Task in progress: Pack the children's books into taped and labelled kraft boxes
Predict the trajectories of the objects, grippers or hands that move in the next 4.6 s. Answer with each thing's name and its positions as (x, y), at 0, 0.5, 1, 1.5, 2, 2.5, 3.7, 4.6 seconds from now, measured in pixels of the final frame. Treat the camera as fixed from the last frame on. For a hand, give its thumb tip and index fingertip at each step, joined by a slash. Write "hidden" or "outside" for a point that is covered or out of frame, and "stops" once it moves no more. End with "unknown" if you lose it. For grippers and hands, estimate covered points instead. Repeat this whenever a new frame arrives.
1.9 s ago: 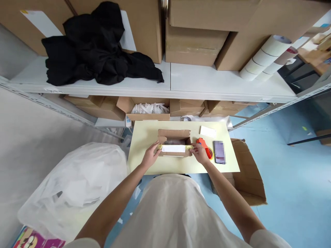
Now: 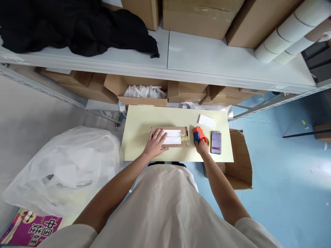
small kraft box: (170, 137) (165, 143) (165, 146) (165, 146) (165, 146) (165, 146) (166, 134) (174, 132)
orange and blue tape dispenser: (200, 136) (182, 136) (183, 137) (189, 138) (185, 139) (184, 139) (196, 136) (205, 136)
left hand: (168, 149)/(169, 135) (167, 151)/(167, 137) (170, 131)/(172, 134) (147, 136)/(148, 138) (156, 135)/(156, 138) (158, 144)/(154, 129) (153, 147)/(157, 125) (180, 148)/(185, 131)
right hand: (197, 140)/(196, 139) (187, 128)/(195, 135) (188, 130)/(195, 136) (191, 132)/(201, 138) (188, 133)/(196, 140) (188, 134)/(196, 140) (197, 132)/(204, 137) (203, 132)/(209, 137)

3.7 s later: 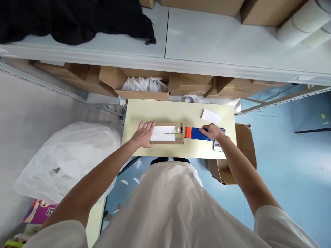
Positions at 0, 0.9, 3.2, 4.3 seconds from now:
small kraft box: (163, 134) (172, 133) (162, 134) (193, 119)
orange and blue tape dispenser: (198, 134) (208, 133) (202, 136) (202, 132)
left hand: (153, 144)/(156, 122) (180, 145)/(186, 128) (155, 128)/(152, 125) (183, 133)/(184, 119)

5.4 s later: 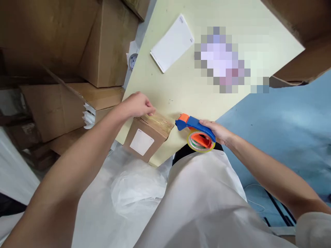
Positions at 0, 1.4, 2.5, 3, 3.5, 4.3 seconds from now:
small kraft box: (148, 136) hidden (145, 139) (140, 136) (141, 134) (133, 136)
orange and blue tape dispenser: (197, 132) (175, 138) (162, 128) (163, 128) (164, 127) (179, 138)
right hand: (197, 121)/(192, 127) (181, 123)/(178, 126) (182, 124)/(162, 114) unknown

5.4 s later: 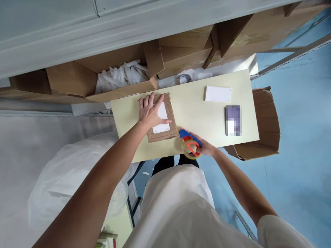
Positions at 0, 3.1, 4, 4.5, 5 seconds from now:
small kraft box: (160, 118) (163, 127) (167, 127) (172, 130) (173, 126)
orange and blue tape dispenser: (191, 143) outside outside stops
left hand: (170, 122)/(162, 95) (152, 131)/(143, 119) unknown

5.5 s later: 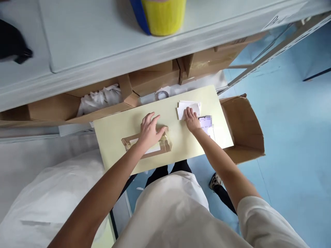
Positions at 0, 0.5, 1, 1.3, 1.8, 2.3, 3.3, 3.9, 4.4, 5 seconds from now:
white adhesive label: (188, 110) (188, 109) (183, 108) (180, 111) (177, 111) (170, 108) (89, 223) (85, 223) (90, 215) (96, 204)
left hand: (164, 128)/(160, 117) (183, 109)/(179, 106) (180, 104)/(182, 97) (187, 109)/(186, 111) (183, 106)/(180, 106) (173, 98)/(172, 100) (98, 214)/(113, 197) (104, 218)/(119, 200) (108, 210)/(122, 196) (115, 198)/(125, 188)
right hand: (188, 119)/(184, 110) (186, 118)/(183, 114) (186, 111)/(184, 111) (187, 112)/(184, 113) (188, 115)/(186, 112) (195, 111)/(191, 107) (125, 202)/(108, 203) (132, 207)/(112, 211) (137, 200)/(115, 206) (138, 193)/(119, 199)

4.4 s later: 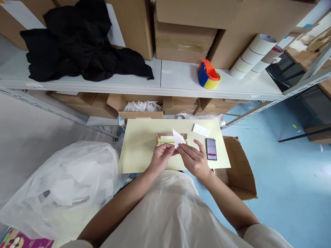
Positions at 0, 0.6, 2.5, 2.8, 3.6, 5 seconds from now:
white adhesive label: (178, 138) (178, 138) (180, 146) (176, 141) (180, 142) (172, 142)
left hand: (175, 148)/(176, 149) (176, 146)/(176, 148) (136, 103)/(139, 102) (145, 113)/(144, 104) (170, 144)/(166, 145) (167, 143)/(166, 138)
right hand: (183, 154)/(174, 151) (183, 152)/(174, 150) (186, 147)/(185, 150) (183, 143)/(182, 146) (193, 140)/(192, 139) (179, 144)/(181, 137)

